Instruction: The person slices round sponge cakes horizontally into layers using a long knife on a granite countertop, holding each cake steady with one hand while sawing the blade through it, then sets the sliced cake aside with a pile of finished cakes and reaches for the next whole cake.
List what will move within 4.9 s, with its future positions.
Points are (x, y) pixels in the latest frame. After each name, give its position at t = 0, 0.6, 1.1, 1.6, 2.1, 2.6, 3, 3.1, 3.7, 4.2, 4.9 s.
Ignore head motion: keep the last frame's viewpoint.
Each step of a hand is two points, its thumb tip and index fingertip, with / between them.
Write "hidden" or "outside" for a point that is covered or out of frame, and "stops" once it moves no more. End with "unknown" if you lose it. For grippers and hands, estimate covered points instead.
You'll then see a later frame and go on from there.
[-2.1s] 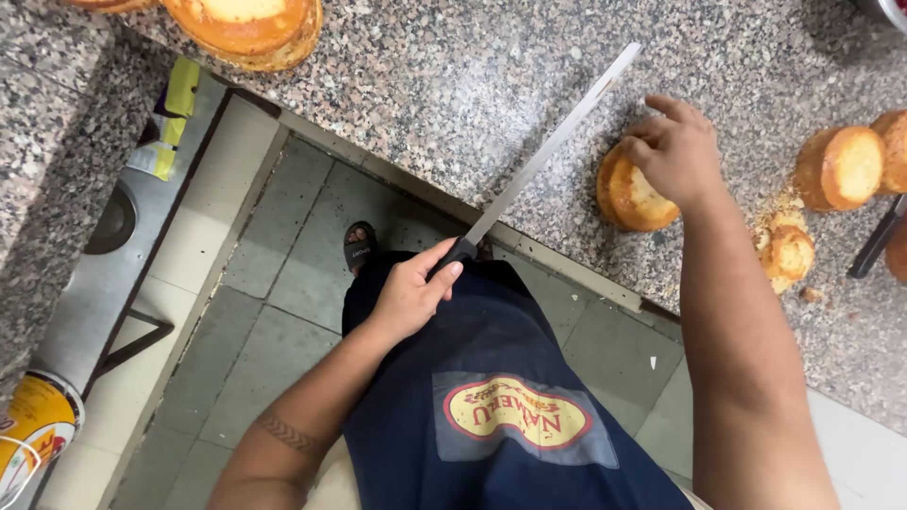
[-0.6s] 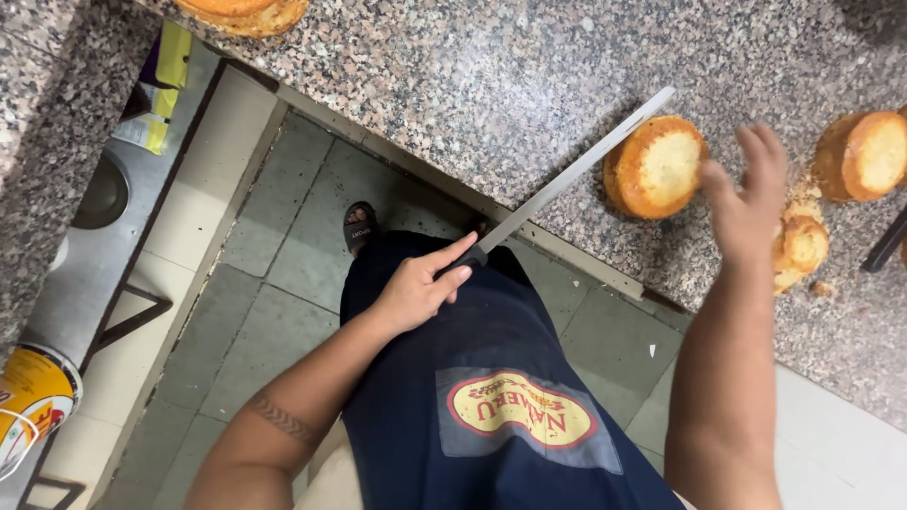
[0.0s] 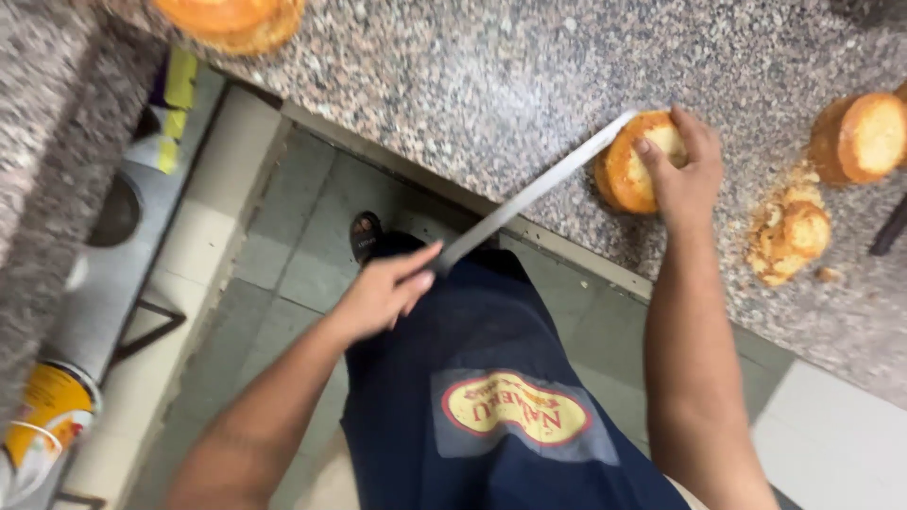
long serrated knife with black handle: (524, 198) (586, 151) (579, 166) (568, 191) (559, 211) (567, 213) (560, 224) (583, 224) (422, 70) (532, 5) (487, 19)
round golden sponge cake: (641, 163) (633, 158) (623, 159) (631, 163) (638, 162) (645, 160) (640, 164) (640, 168) (661, 168) stops
round golden cake slice: hidden hidden hidden hidden hidden hidden hidden hidden (647, 168) (651, 188) (690, 137)
left hand: (429, 281)/(441, 246) (500, 218)/(514, 186) (492, 227)/(509, 194) (479, 241)/(498, 210) (454, 268)/(474, 236) (456, 259)/(473, 232) (443, 266)/(460, 241) (485, 262)/(499, 236) (360, 177)/(349, 141) (466, 114)/(460, 75) (438, 164)/(425, 119)
right hand: (638, 147)/(673, 115) (651, 138)/(682, 123) (652, 148)/(685, 139) (668, 156)/(716, 144) (679, 160)/(727, 154) (680, 160)/(728, 162) (673, 164)/(727, 164) (675, 167)/(729, 165) (716, 147)/(726, 138) (717, 190)/(716, 180) (772, 139)/(759, 111)

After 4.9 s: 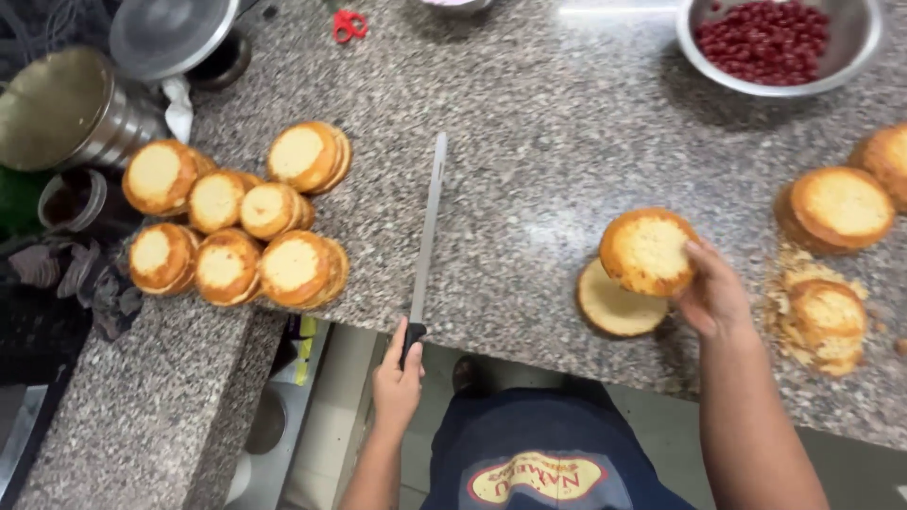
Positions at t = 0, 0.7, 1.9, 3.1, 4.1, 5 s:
long serrated knife with black handle: (427, 244) (436, 259) (501, 305) (508, 330) (497, 353) (494, 362)
round golden sponge cake: (621, 300) (621, 300) (589, 287) (584, 286) (596, 286) (589, 298)
round golden cake slice: (651, 252) (478, 139) stops
left hand: (420, 347)/(406, 318) (410, 355)/(400, 326) (454, 404)/(451, 373) (463, 429)/(464, 398) (442, 434)/(449, 402) (429, 439)/(440, 410)
right hand: (687, 241)/(671, 221) (690, 209)/(693, 197) (559, 317)/(578, 272) (570, 288)/(584, 249) (577, 287)/(592, 252) (580, 285)/(613, 245)

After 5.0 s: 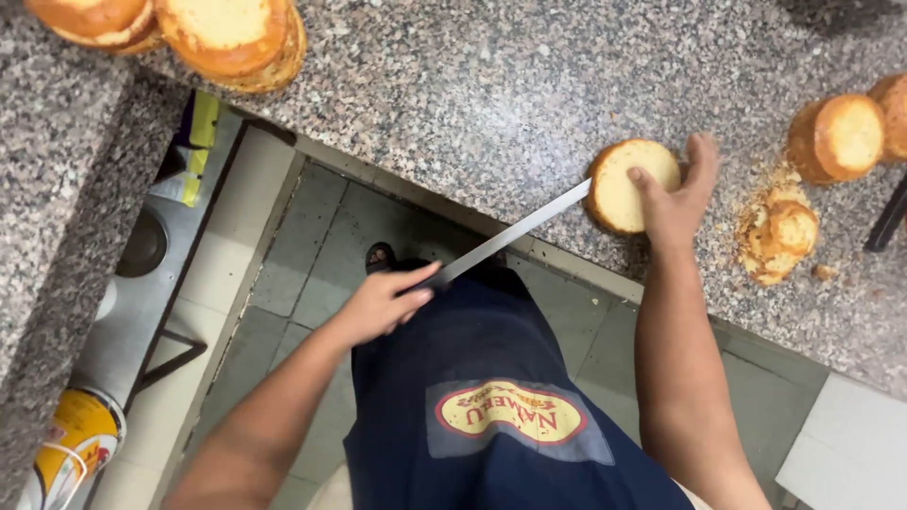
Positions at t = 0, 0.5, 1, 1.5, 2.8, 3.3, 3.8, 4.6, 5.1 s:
long serrated knife with black handle: (517, 229) (532, 235) (573, 217) (557, 233) (554, 246) (537, 257) (472, 204) (500, 15) (545, 106)
round golden sponge cake: (632, 186) (641, 186) (638, 191) (641, 188) (646, 182) (650, 185) (649, 184) (630, 189) (630, 189)
left hand: (426, 295)/(439, 266) (442, 293)/(457, 266) (490, 263)/(502, 236) (468, 283)/(485, 256) (448, 286)/(465, 260) (429, 292)/(447, 268) (365, 281)/(382, 254) (456, 101)/(457, 116) (473, 196)/(467, 163)
right hand: (635, 169)/(694, 135) (660, 174)/(708, 159) (675, 182)/(723, 168) (681, 190)/(728, 173) (687, 189)/(742, 172) (692, 194)/(746, 173) (695, 187)/(731, 174) (719, 210)/(714, 198) (797, 104)/(742, 69)

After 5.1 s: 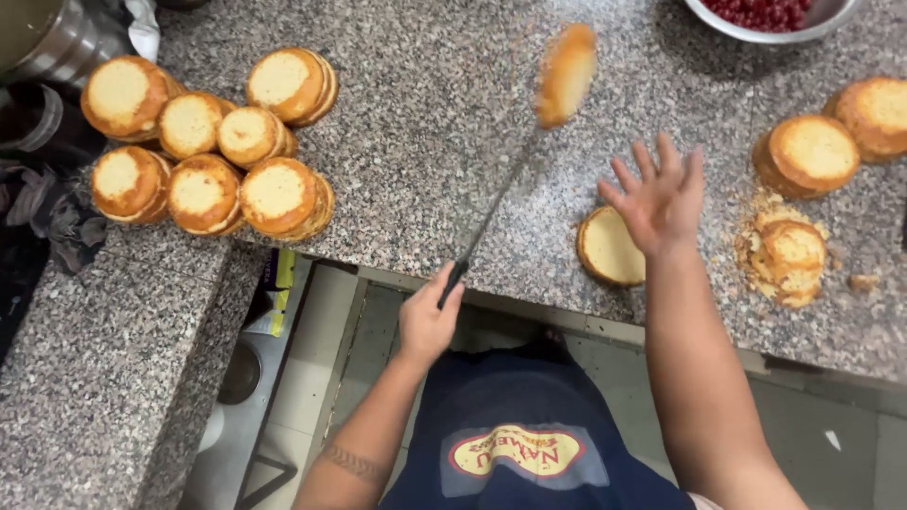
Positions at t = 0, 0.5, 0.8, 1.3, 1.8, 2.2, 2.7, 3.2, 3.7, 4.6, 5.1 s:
long serrated knife with black handle: (496, 205) (406, 126) (584, 127) (588, 161) (414, 210) (543, 208) (311, 189) (217, 224) (382, 194) (571, 237) (583, 272)
round golden sponge cake: (615, 245) (615, 245) (615, 245) (615, 245) (607, 254) (610, 262) (491, 173) (323, 152) (333, 157) stops
round golden cake slice: (565, 75) (747, 234) (790, 291) (738, 266) (598, 257) hidden hidden hidden hidden hidden hidden
left hand: (459, 284)/(449, 260) (410, 195)/(399, 174) (531, 196)/(532, 167) (522, 234)/(528, 205) (405, 302)/(392, 276) (481, 317)/(481, 287) (317, 316)/(292, 296) (243, 350)/(220, 335) (354, 295)/(339, 267) (523, 330)/(523, 298) (565, 369)/(553, 329)
right hand: (701, 148)/(659, 133) (848, 253)/(786, 194) outside/(846, 253) (834, 256)/(800, 209) (604, 227)/(628, 191) (625, 258)/(616, 235) (530, 146)/(516, 143) (364, 138)/(382, 127) (485, 175)/(488, 162) (783, 358)/(793, 346) (817, 364)/(817, 346)

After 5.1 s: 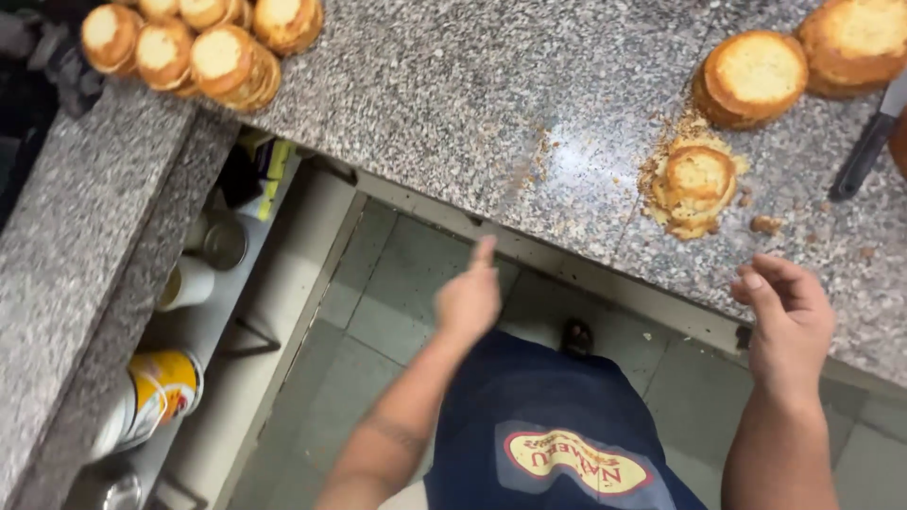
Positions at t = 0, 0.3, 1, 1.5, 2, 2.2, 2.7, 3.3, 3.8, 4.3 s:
long serrated knife with black handle: (519, 177) (423, 183) (548, 171) (603, 156) (484, 187) (565, 205) (594, 192) (499, 185) (513, 171) (518, 154)
round golden sponge cake: (750, 79) (750, 79) (750, 79) (750, 79) (750, 79) (750, 79) (750, 79) (750, 79) (750, 79) (699, 87)
left hand: (494, 272)/(487, 234) (441, 269)/(423, 241) (512, 271)/(508, 234) (525, 264)/(535, 226) (475, 279)/(467, 250) (530, 299)/(523, 264) (537, 289)/(537, 254) (451, 247)/(462, 217) (437, 232)/(445, 200) (461, 246)/(455, 225)
right hand: (749, 275)/(757, 258) (822, 288)/(827, 272) (686, 257)/(689, 242) (612, 166)/(625, 156) outside outside/(903, 219) (661, 263)/(681, 231) (642, 194)/(676, 164) (728, 231)/(765, 210) (640, 105)/(713, 57)

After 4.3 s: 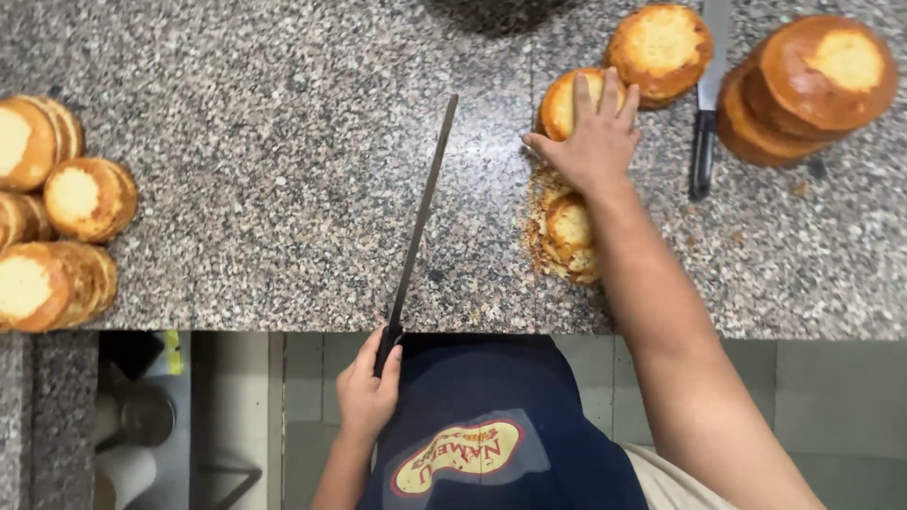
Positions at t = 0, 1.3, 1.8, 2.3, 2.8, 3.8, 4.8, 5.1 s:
long serrated knife with black handle: (421, 227) (247, 259) (238, 195) (304, 114) (414, 128) (274, 239) (298, 299) (321, 253)
round golden sponge cake: (581, 111) (459, 80) (326, 230) (313, 243) (313, 243) (281, 255) (300, 260) (298, 258)
left hand: (396, 351)/(381, 327) (255, 381)/(247, 360) (255, 289)/(243, 260) (290, 174)/(290, 142) (343, 176)/(353, 152) (262, 370)/(249, 337) (256, 396)/(262, 355) (285, 361)/(292, 322)
right hand: (531, 144)/(587, 79) (485, 43)/(513, 20) (376, 211)/(372, 184) (495, 278)/(498, 261) (470, 284)/(471, 269) (349, 283)/(329, 221) (373, 282)/(360, 245) (375, 282)/(360, 246)

